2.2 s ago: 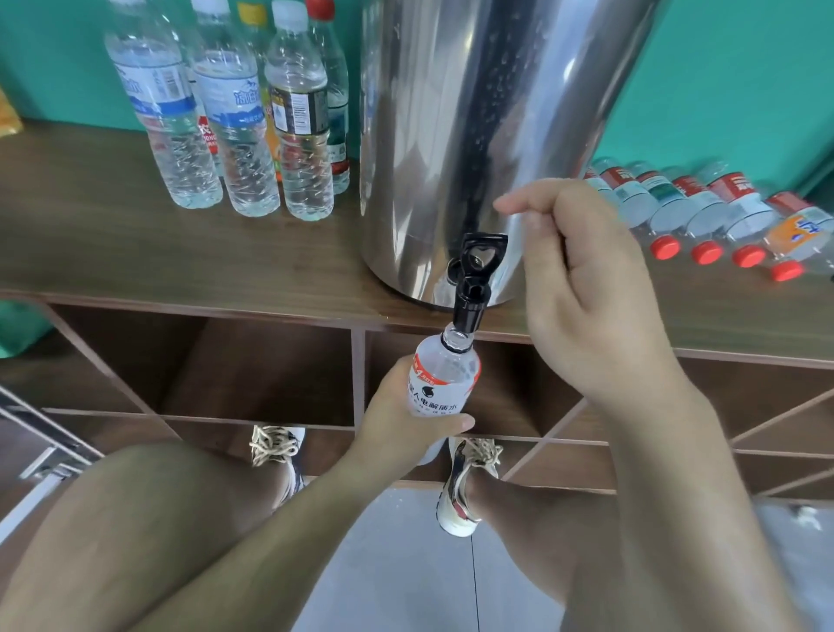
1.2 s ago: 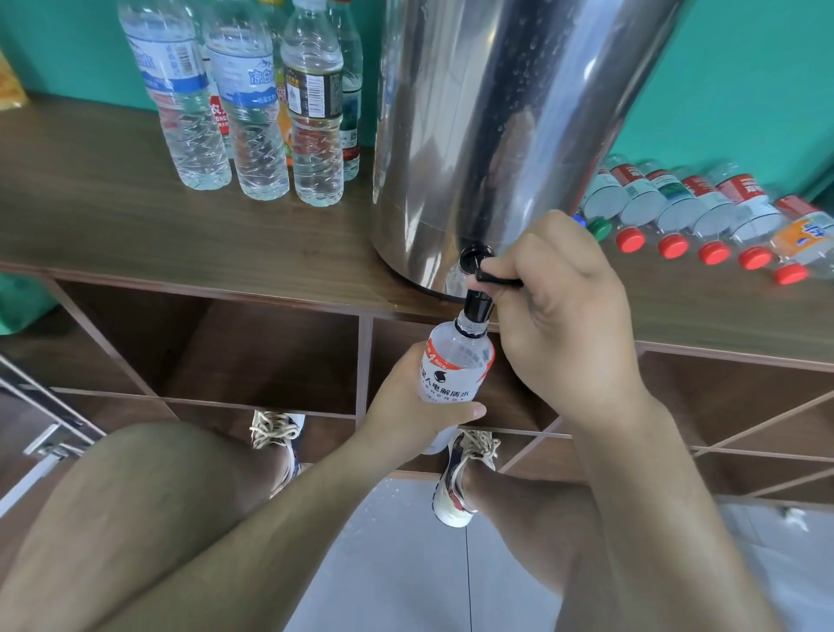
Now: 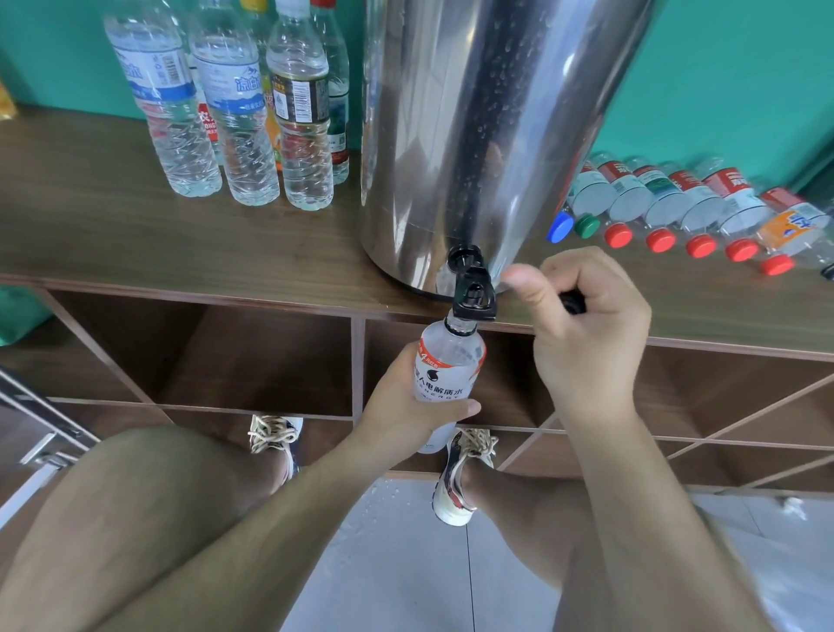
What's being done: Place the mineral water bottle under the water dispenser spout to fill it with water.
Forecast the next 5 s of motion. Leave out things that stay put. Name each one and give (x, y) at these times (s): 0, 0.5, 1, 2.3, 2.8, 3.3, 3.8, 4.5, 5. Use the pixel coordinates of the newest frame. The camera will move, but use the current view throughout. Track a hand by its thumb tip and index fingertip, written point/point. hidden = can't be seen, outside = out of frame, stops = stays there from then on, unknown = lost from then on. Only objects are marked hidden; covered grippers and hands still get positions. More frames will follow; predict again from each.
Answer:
black bottle cap: (572, 302) (571, 297) (569, 293) hidden (548, 312) stops
black dispenser tap lever: (474, 295) (474, 295) (474, 295) (478, 297) (499, 286) (497, 288) (494, 295) stops
left hand: (475, 408)/(450, 351) (475, 406)/(449, 352) (476, 407)/(448, 351) (473, 407)/(449, 350) (473, 411)/(448, 353) (469, 409)/(443, 359) (472, 406)/(440, 351) (473, 406)/(441, 349) (474, 404)/(435, 344)
right hand: (516, 262)/(541, 312) (579, 261)/(567, 262) (539, 293)/(539, 283) (460, 304)/(476, 289) (496, 304)/(484, 284) (493, 306)/(487, 282) (509, 313)/(485, 290) stops

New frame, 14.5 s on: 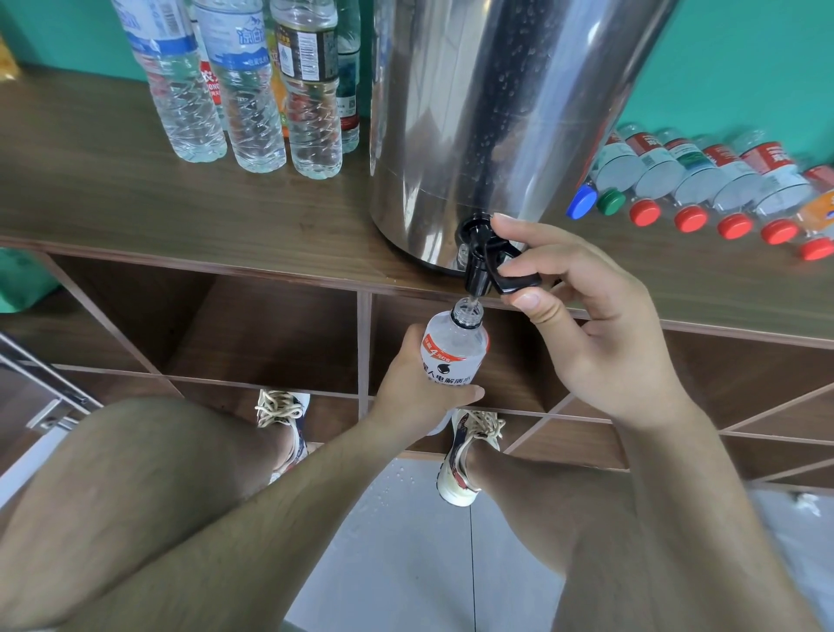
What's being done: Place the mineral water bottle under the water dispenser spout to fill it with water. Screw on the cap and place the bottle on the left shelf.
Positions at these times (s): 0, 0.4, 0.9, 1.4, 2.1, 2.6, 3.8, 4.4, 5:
white-labeled water bottle: (451, 361) (452, 362) (453, 362) (452, 363) (452, 361) (452, 362) (460, 368) (473, 381) (474, 380)
black bottle cap: hidden hidden hidden hidden hidden hidden (514, 318) (507, 352) (514, 341)
black dispenser tap lever: (512, 268) (512, 268) (513, 268) (513, 268) (502, 215) stops
left hand: (482, 386)/(444, 329) (482, 386)/(443, 328) (482, 386)/(443, 328) (483, 387)/(444, 328) (481, 391)/(445, 332) (482, 392)/(447, 334) (485, 400)/(453, 337) (489, 415)/(465, 356) (491, 416)/(469, 353)
right hand: (515, 286)/(504, 273) (520, 286)/(508, 272) (521, 285)/(508, 272) (521, 284)/(507, 271) (527, 205)/(505, 212) (540, 263)/(532, 268) (499, 343)/(510, 303) (485, 334)/(526, 349) (504, 359)/(510, 322)

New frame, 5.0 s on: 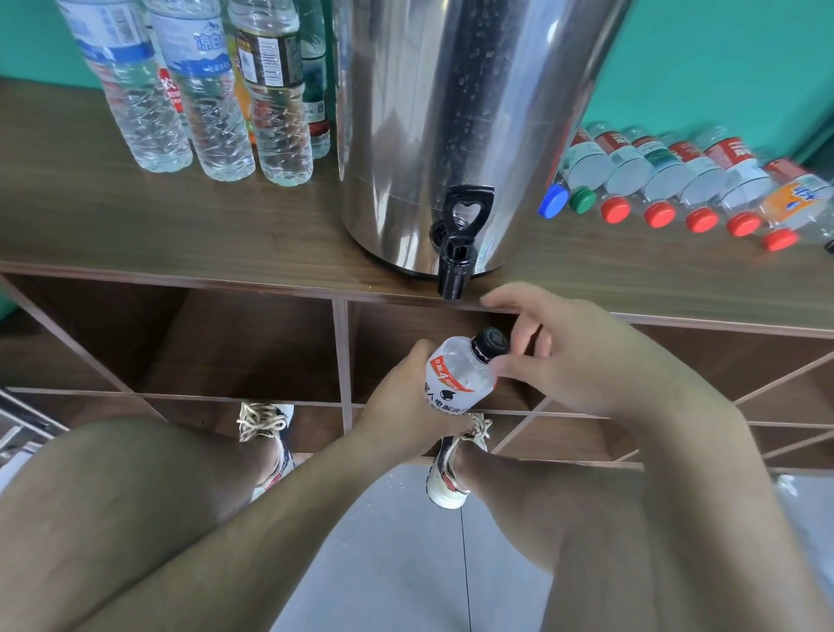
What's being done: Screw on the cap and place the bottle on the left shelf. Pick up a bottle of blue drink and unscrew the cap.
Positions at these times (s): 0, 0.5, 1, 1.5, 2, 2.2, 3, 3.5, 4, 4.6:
white-labeled water bottle: (455, 383) (452, 396) (459, 380) (296, 268) (209, 196) (189, 183) (132, 124) (71, 74) (80, 91) (80, 91)
black bottle cap: (490, 343) (493, 358) (605, 299) (327, 47) outside outside outside outside outside outside
blue drink bottle: (562, 177) (562, 177) (562, 177) (562, 177) (562, 177) (562, 177) (562, 177) (562, 177) (562, 177) (573, 147)
blue bottle cap: (553, 201) (553, 201) (553, 201) (553, 201) (553, 201) (553, 201) (553, 201) (553, 201) (553, 201) (574, 200)
left hand: (473, 419)/(448, 357) (473, 442)/(453, 368) (529, 483)/(502, 344) (330, 302)/(249, 160) (201, 193)/(122, 69) (173, 176)/(90, 105) (144, 137)/(70, 84) (63, 92)/outside (674, 153)/(737, 25) (578, 220)/(606, 135)
right hand: (481, 361)/(485, 323) (482, 361)/(513, 361) (577, 277)/(668, 342) outside/(368, 84) outside outside/(127, 7) (29, 65)/outside outside (736, 139)/(735, 96) (563, 219)/(574, 179)

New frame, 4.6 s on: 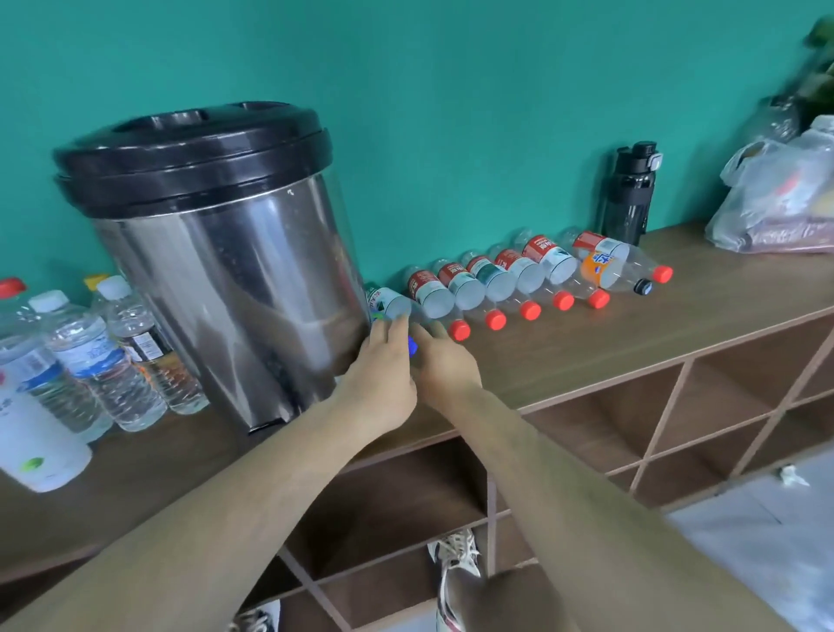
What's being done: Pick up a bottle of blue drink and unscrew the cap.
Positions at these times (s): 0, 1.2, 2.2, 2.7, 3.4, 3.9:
blue drink bottle: (383, 319) (376, 474) outside outside (318, 558) (315, 541)
blue bottle cap: (412, 345) (513, 471) (142, 549) (226, 475) (311, 422) (295, 417)
left hand: (403, 371)/(398, 308) (414, 529)/(375, 386) outside/(110, 627) outside/(276, 561) (361, 579)/(324, 526) (359, 561)/(322, 509)
right hand: (408, 363)/(407, 329) (503, 494)/(497, 435) (109, 548)/(175, 510) (253, 476)/(196, 456) (326, 412)/(293, 419) (277, 442)/(266, 418)

